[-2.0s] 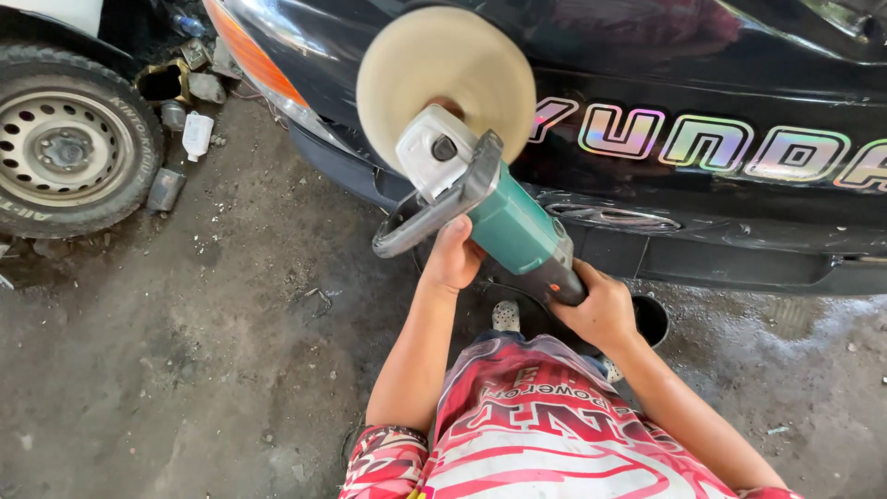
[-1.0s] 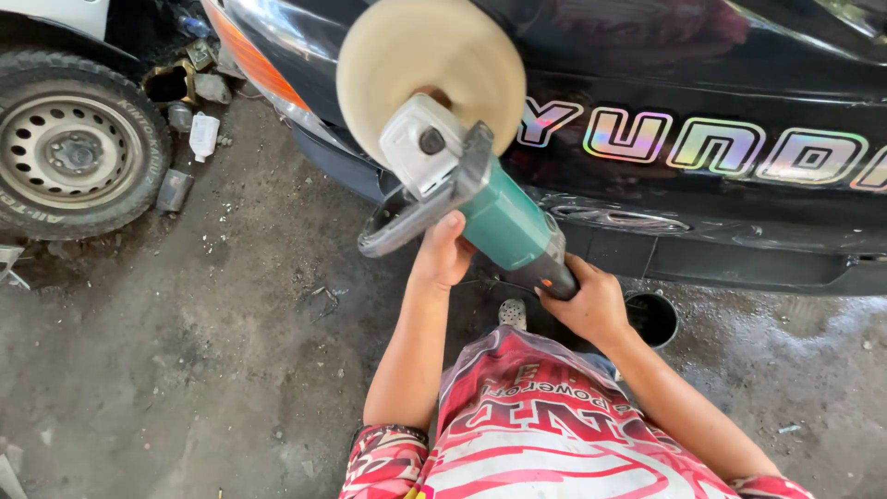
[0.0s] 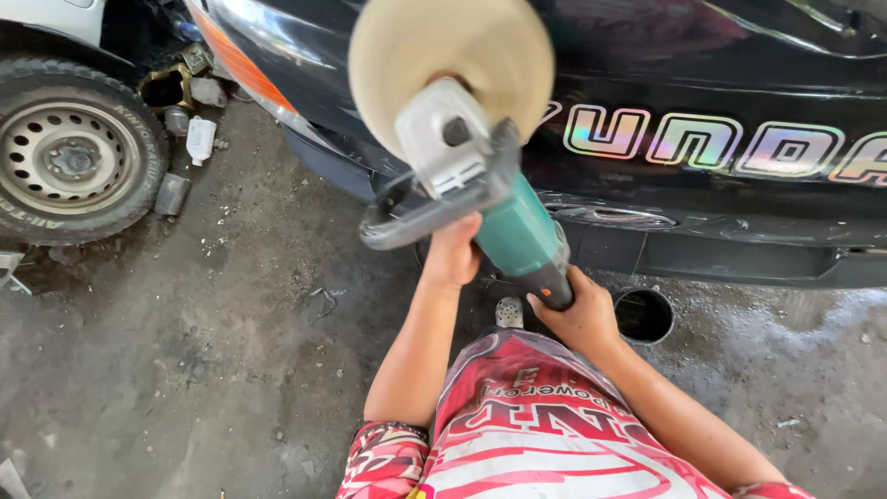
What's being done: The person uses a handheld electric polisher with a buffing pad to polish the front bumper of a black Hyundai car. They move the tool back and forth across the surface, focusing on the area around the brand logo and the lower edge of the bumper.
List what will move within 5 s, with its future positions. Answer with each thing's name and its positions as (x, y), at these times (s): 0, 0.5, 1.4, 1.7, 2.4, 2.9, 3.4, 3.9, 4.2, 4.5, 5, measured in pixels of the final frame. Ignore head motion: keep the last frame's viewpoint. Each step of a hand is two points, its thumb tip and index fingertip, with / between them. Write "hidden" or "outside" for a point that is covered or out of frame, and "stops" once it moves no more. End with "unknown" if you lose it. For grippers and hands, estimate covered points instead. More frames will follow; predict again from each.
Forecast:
teal electric polisher with wool buffing pad: (471, 173) (463, 156) (544, 185) (596, 211) (818, 219) (728, 219) (881, 224) (799, 248) (839, 237) (879, 225) (708, 191)
left hand: (476, 216)/(484, 179) (463, 197)/(474, 149) (557, 228)/(555, 193) (612, 253)/(616, 228) (861, 265)/(846, 227) (776, 258)/(764, 226) outside/(859, 220) (860, 321)/(855, 262) outside outside (765, 264)/(743, 201)
right hand: (531, 300)/(550, 267) (527, 289)/(547, 267) (569, 310)/(585, 290) (624, 325)/(644, 306) (795, 332)/(811, 324) (741, 318)/(751, 301) (779, 332)/(795, 329) (789, 368)/(808, 350) (792, 370)/(811, 355) (798, 370)/(822, 361) (765, 348)/(788, 314)

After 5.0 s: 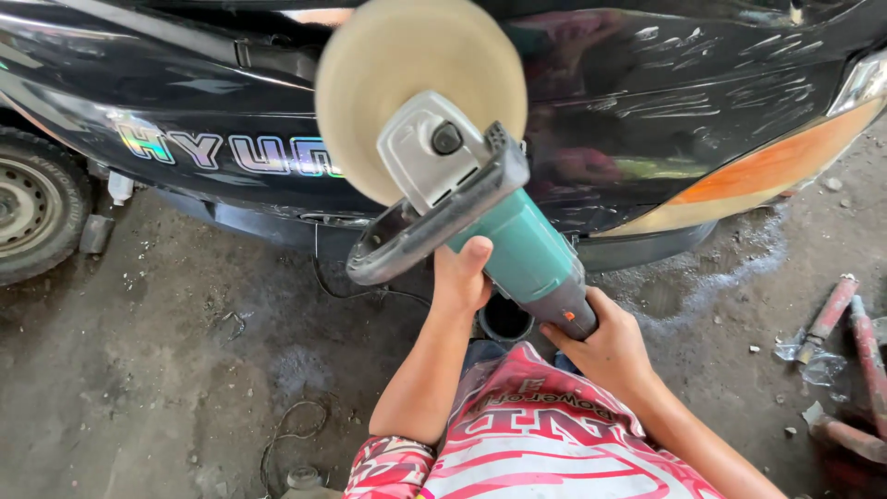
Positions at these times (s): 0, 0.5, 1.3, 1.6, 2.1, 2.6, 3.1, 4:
teal electric polisher with wool buffing pad: (464, 187) (636, 217) (637, 220) (530, 223) (602, 217) (612, 224) (630, 225) (672, 215)
left hand: (478, 249)/(487, 194) (631, 269)/(635, 255) (639, 265)/(637, 234) (563, 265)/(545, 214) (623, 282)/(622, 239) (626, 298)/(631, 226) (650, 294)/(657, 223) (671, 311)/(682, 262)
right hand: (547, 328)/(567, 295) (597, 332)/(607, 326) (596, 326)/(606, 320) (572, 318)/(581, 300) (597, 335)/(612, 325) (654, 337)/(675, 320) (705, 352)/(734, 340) (705, 338)/(721, 313)

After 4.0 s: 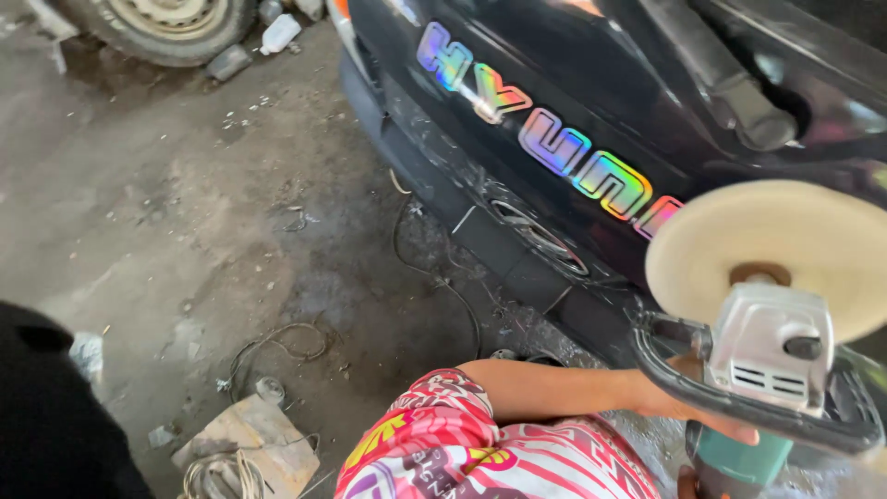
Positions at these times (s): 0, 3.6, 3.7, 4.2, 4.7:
teal electric polisher with wool buffing pad: (765, 367) hidden (674, 400) (689, 407) (662, 395)
left hand: (752, 443)/(779, 411) (503, 346)/(535, 326) (575, 369)/(608, 341) (616, 383)/(653, 356) (604, 381)/(621, 364)

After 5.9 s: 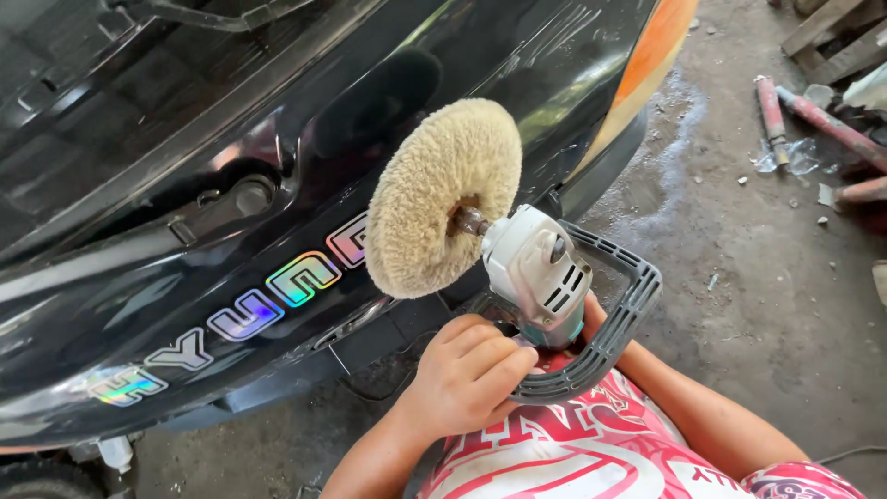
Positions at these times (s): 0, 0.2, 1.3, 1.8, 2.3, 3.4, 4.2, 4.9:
teal electric polisher with wool buffing pad: (534, 268) (532, 265) (519, 276) (550, 309) (583, 353) (635, 353) (662, 357) (669, 357)
left hand: (531, 390)/(533, 356) (542, 367)/(531, 346) (543, 392)/(532, 363) (567, 399)/(548, 399) (632, 431)/(615, 423) (700, 391)/(710, 377) (733, 375)/(734, 359) (739, 363)/(740, 348)
right hand: (572, 285)/(542, 295) (572, 285)/(540, 292) (551, 299)/(531, 292) (539, 318)/(521, 311) (563, 366)/(552, 352) (589, 402)/(576, 398) (628, 413)/(604, 409) (648, 420)/(620, 409)

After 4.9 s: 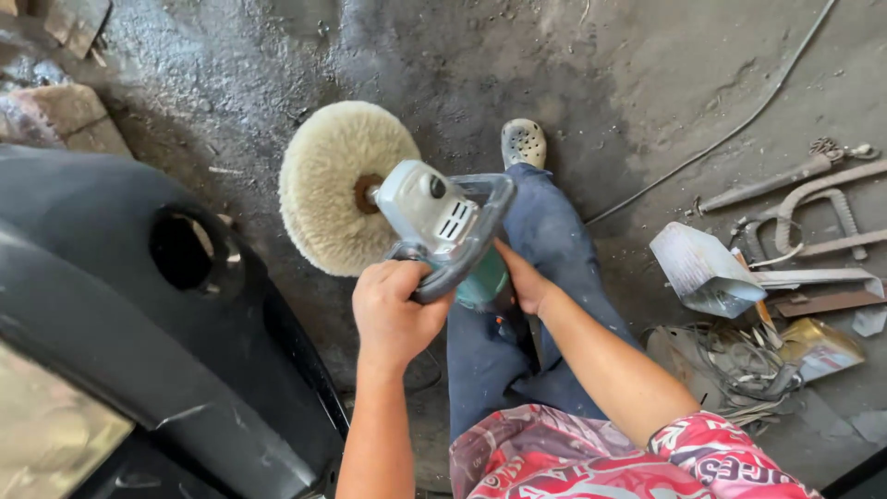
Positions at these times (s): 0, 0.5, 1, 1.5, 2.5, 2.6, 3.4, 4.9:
teal electric polisher with wool buffing pad: (437, 225) (447, 227) (451, 226) (452, 225) (441, 226) (445, 237) (448, 233) outside
left hand: (450, 286)/(432, 281) (461, 272)/(435, 271) (465, 269)/(444, 266) (464, 271)/(441, 269) (459, 273)/(432, 276) (464, 276)/(439, 277) (466, 266)/(440, 276) outside
right hand: (497, 241)/(469, 251) (502, 255)/(471, 269) (504, 258)/(475, 269) (508, 254)/(477, 269) (500, 255)/(470, 271) (499, 265)/(470, 279) (504, 258)/(475, 278) (370, 410)/(350, 388)

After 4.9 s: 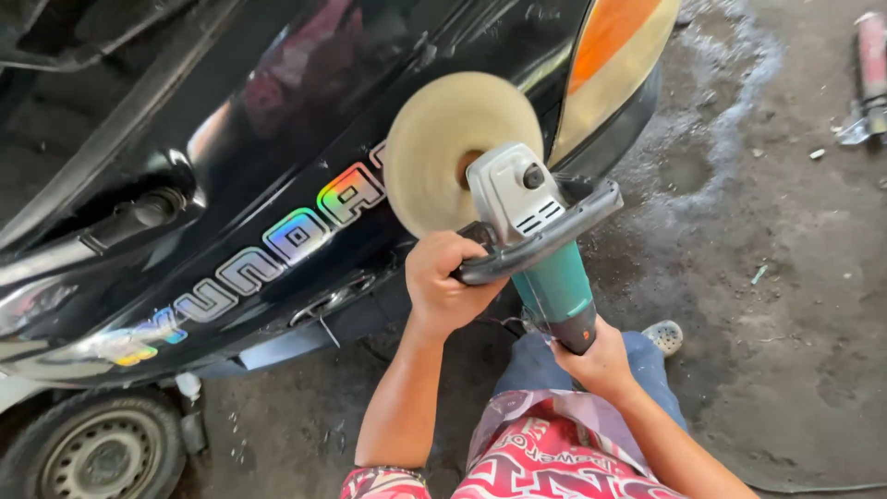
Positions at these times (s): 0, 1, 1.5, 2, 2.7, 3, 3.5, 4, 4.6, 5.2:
teal electric polisher with wool buffing pad: (525, 215) (442, 226) (372, 265) (436, 192) (329, 308) (368, 270) (462, 192) (401, 278) (392, 273) (386, 264)
left hand: (510, 271)/(483, 265) (409, 294)/(386, 303) (344, 335)/(330, 353) (387, 279)/(377, 294) (312, 387)/(303, 397) (346, 353)/(333, 364) (395, 289)/(382, 306) (375, 351)/(357, 370) (367, 357)/(343, 373) (357, 356)/(334, 370)
right hand: (554, 346)/(563, 322) (545, 334)/(559, 303) (514, 341)/(521, 299) (618, 276)/(627, 234) (485, 330)/(491, 278) (550, 301)/(551, 250) (654, 281)/(665, 240) (557, 333)/(566, 294) (530, 325)/(531, 292) (473, 294)/(472, 268)

